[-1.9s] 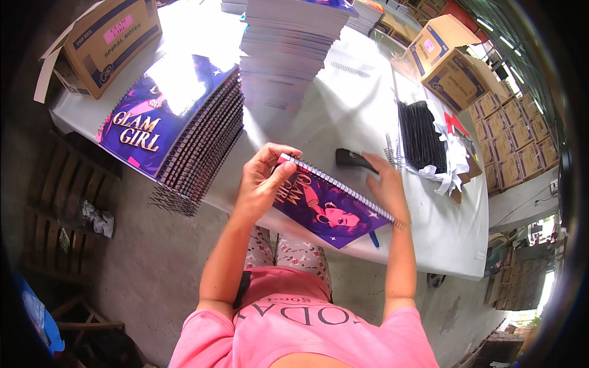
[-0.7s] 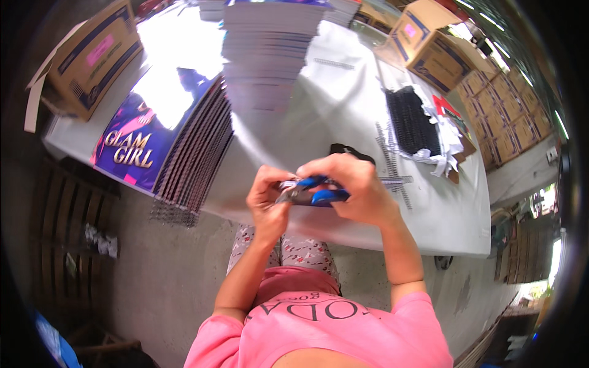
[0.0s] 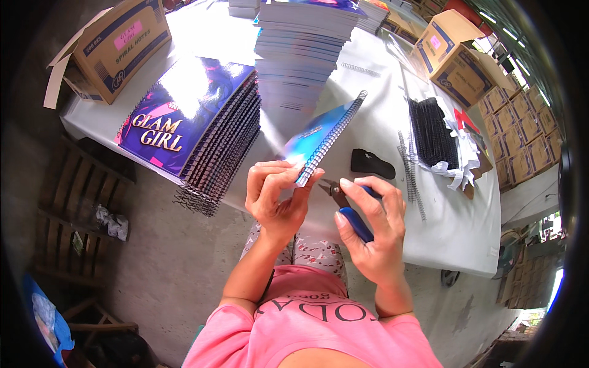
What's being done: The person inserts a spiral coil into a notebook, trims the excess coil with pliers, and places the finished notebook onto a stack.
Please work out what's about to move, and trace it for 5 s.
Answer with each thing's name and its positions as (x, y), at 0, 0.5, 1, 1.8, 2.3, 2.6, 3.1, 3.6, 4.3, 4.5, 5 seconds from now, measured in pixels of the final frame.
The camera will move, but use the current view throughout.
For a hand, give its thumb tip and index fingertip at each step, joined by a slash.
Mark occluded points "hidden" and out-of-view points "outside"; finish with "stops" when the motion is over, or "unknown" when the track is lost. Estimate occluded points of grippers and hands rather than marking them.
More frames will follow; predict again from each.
purple Glam Girl notebook: (320, 140) (321, 150) (353, 172) (248, 16) (173, 114) (187, 113) (185, 114) (176, 114) stops
purple Glam Girl notebook: hidden hidden outside outside outside outside outside outside (334, 176) (329, 181) (330, 186)
blue-handled pliers: (350, 204) (347, 217) (379, 216) (386, 218) stops
left hand: (314, 172)/(303, 166) (306, 181)/(312, 176) (286, 157)/(290, 141) (99, 135)/(94, 125) (104, 154)/(122, 128) (113, 140)/(130, 124) (112, 141)/(131, 124) (166, 308)/(113, 259) (359, 202)/(358, 178) (356, 197)/(345, 193) (360, 205)/(353, 185)
right hand: (339, 218)/(344, 186) (346, 234)/(334, 206) (370, 227)/(382, 202) outside (182, 39)/(179, 25) (256, 51)/(245, 59) (254, 64)/(242, 68) (343, 9)/(345, 19) (376, 211)/(372, 186) (408, 163)/(417, 147) (432, 140)/(431, 125)

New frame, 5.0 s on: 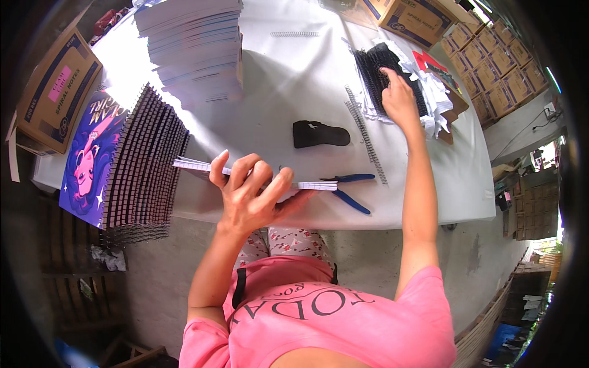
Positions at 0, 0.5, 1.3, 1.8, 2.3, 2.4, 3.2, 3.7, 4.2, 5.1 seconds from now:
purple Glam Girl notebook: (256, 180) (249, 175) (251, 175) (254, 175) (250, 181) (251, 180) (240, 179) (230, 180) (242, 181) (246, 179)
flat black rubber pad: (321, 134) (321, 134) (321, 134) (321, 134) (321, 134) (321, 134) (340, 178) (322, 149) (348, 151) (309, 129)
black spiral coil: hidden (338, 221) (346, 171) (383, 189) (355, 187) (368, 195) (357, 206) (342, 191) (336, 173) (337, 174)
left hand: (305, 188)/(287, 170) (307, 175)/(293, 160) (326, 179)/(289, 170) (325, 180)/(296, 158) (316, 184)/(281, 168) (315, 187)/(281, 175) (321, 190)/(279, 172) (322, 189)/(269, 129) (291, 170)/(243, 151) (282, 173)/(247, 161)
right hand: (386, 89)/(381, 72) (321, 215)/(335, 156) (349, 165)/(337, 162) (325, 193)/(332, 165) (349, 185)/(339, 173) (348, 171)/(332, 164) (341, 171)/(341, 166) (325, 161)/(316, 152) (321, 155)/(316, 143) (322, 141)/(315, 124)

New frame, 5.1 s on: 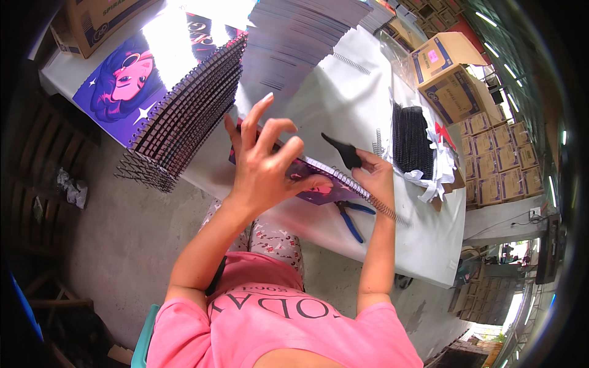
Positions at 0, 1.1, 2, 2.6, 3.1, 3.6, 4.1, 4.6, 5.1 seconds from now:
purple Glam Girl notebook: (299, 170) (298, 175) (298, 169) (314, 185) (307, 183) (312, 185) (307, 185) (313, 188) (319, 188)
flat black rubber pad: (345, 152) (323, 152) (323, 152) (321, 157) (381, 206) (374, 182) (344, 179) (318, 159) (304, 148)
black spiral coil: (370, 197) (359, 178) (372, 191) (370, 216) (371, 224) (361, 209) (352, 207) (346, 195) (337, 183)
left hand: (323, 179)/(298, 155) (321, 184)/(322, 168) (324, 182)/(312, 169) (328, 200)/(296, 163) (325, 197)/(294, 167) (320, 195)/(295, 159) (315, 185)/(283, 135) (305, 178)/(267, 127) (305, 180)/(270, 127)
right hand: (350, 167)/(351, 150) (338, 180)/(343, 170) (332, 193)/(340, 161) (336, 182)/(334, 161) (358, 193)/(358, 186) (353, 179)/(357, 173) (330, 169)/(321, 155) (319, 157)/(313, 145) (316, 148)/(306, 136)

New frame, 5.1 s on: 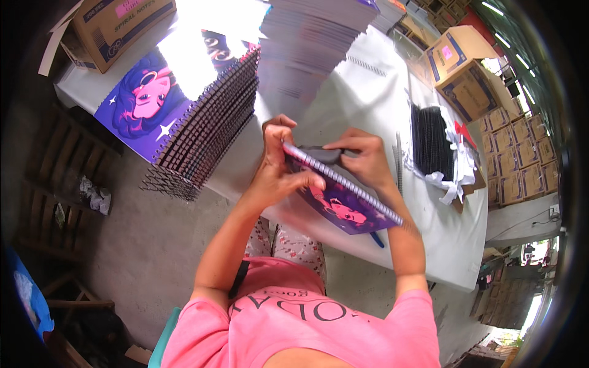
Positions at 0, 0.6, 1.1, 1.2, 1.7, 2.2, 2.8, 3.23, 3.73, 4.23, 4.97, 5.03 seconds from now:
purple Glam Girl notebook: (339, 195) (338, 195) (341, 193) (342, 195) (339, 195) (331, 181) (341, 173) (342, 166) (337, 162) (365, 188) (158, 83) (158, 86)
blue-handled pliers: (376, 238) (376, 238) (376, 238) (376, 238) (376, 238) (371, 224) (382, 231) (357, 220) (327, 232) (367, 225) hidden hidden
flat black rubber pad: (324, 155) (360, 148) (367, 158) (328, 154) (349, 139) stops
black spiral coil: (357, 190) (360, 193) (359, 184) (360, 184) (353, 186) (345, 163) (351, 151) (352, 149) (355, 147) (376, 157) (138, 56) (137, 59)
left hand: (325, 188)/(290, 137) (320, 181)/(287, 134) (327, 177)/(290, 134) (326, 177)/(291, 134) (308, 166)/(305, 136) (298, 150)/(284, 149) (313, 165)/(296, 166) (312, 173)/(311, 159) (310, 175)/(310, 163) (284, 160)/(295, 147) (92, 91)/(81, 81) (101, 95)/(95, 86)
right hand: (336, 156)/(326, 143) (337, 155)/(329, 141) (351, 157)/(348, 148) (331, 154)/(321, 145) (370, 193)/(380, 166) (365, 234)/(379, 212) (351, 235)/(366, 204) (336, 226)/(345, 193) (334, 238)/(316, 210) (370, 223)/(387, 198) (219, 30)/(240, 8) (222, 39)/(237, 25)

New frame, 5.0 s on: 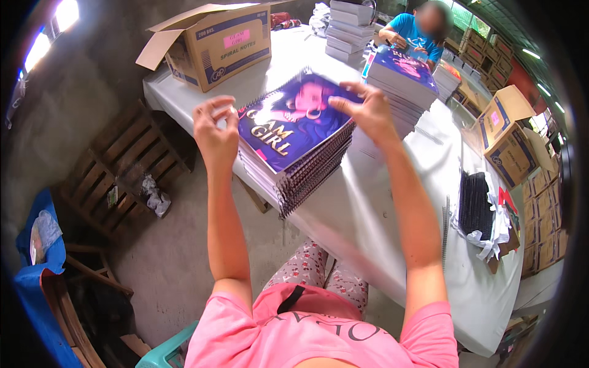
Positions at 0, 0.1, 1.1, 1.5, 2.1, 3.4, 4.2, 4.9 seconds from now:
purple Glam Girl notebook: (405, 67) (405, 67) (408, 70) (431, 176) (386, 210) (386, 212) (384, 215) (383, 208)
flat black rubber pad: (408, 196) (408, 196) (408, 196) (408, 196) (408, 196) (408, 196) (410, 198) (418, 222)
black spiral coil: (271, 93) (267, 94) (259, 96) stops
black spiral coil: hidden hidden hidden hidden (445, 213) (428, 250) (432, 261) (435, 256)
left hand: (227, 103)/(219, 92) (231, 110)/(227, 100) (323, 218)/(316, 190) (427, 248)/(443, 220) (399, 226)/(394, 219) (408, 236)/(398, 221) (411, 244)/(394, 224) (414, 244)/(406, 212)
right hand: (333, 94)/(345, 78) (332, 101)/(340, 90) (431, 84)/(433, 92) (469, 199)/(472, 180) (442, 227)/(452, 212) (427, 255)/(426, 245) (419, 212)/(418, 198) (431, 228)/(425, 229)

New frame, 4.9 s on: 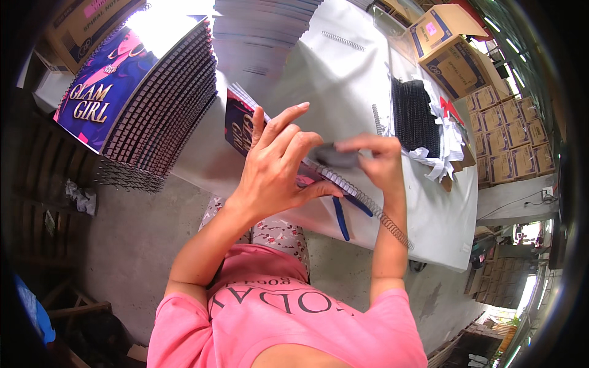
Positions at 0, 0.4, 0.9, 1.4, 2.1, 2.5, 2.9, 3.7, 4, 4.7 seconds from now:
purple Glam Girl notebook: (276, 147) (269, 149) (286, 168) (292, 168) (276, 164) (279, 164) (280, 163) (292, 183) (292, 183) (284, 185)
flat black rubber pad: (336, 156) (358, 176) (373, 169) (358, 125) (303, 140) (303, 140) (303, 140) (303, 146) (340, 142) (380, 199)
black spiral coil: (370, 204) (368, 206) (368, 198) (367, 199) (359, 167) (379, 167) (358, 165) (369, 209) (372, 214) (362, 212)
left hand: (335, 188)/(313, 146) (335, 192)/(316, 117) (318, 169)/(277, 136) (316, 170)/(272, 144) (308, 175)/(288, 159) (309, 175)/(294, 162) (310, 175)/(292, 164) (318, 193)/(282, 166) (315, 195)/(285, 161) (320, 198)/(280, 170)
right hand: (358, 163)/(349, 166) (355, 167)/(348, 160) (367, 163)/(356, 157) (360, 149)/(366, 126) (333, 176)/(337, 161) (324, 171)/(329, 160) (324, 168)/(330, 162) (301, 149)/(321, 127) (328, 148)/(334, 122) (354, 201)/(355, 187)

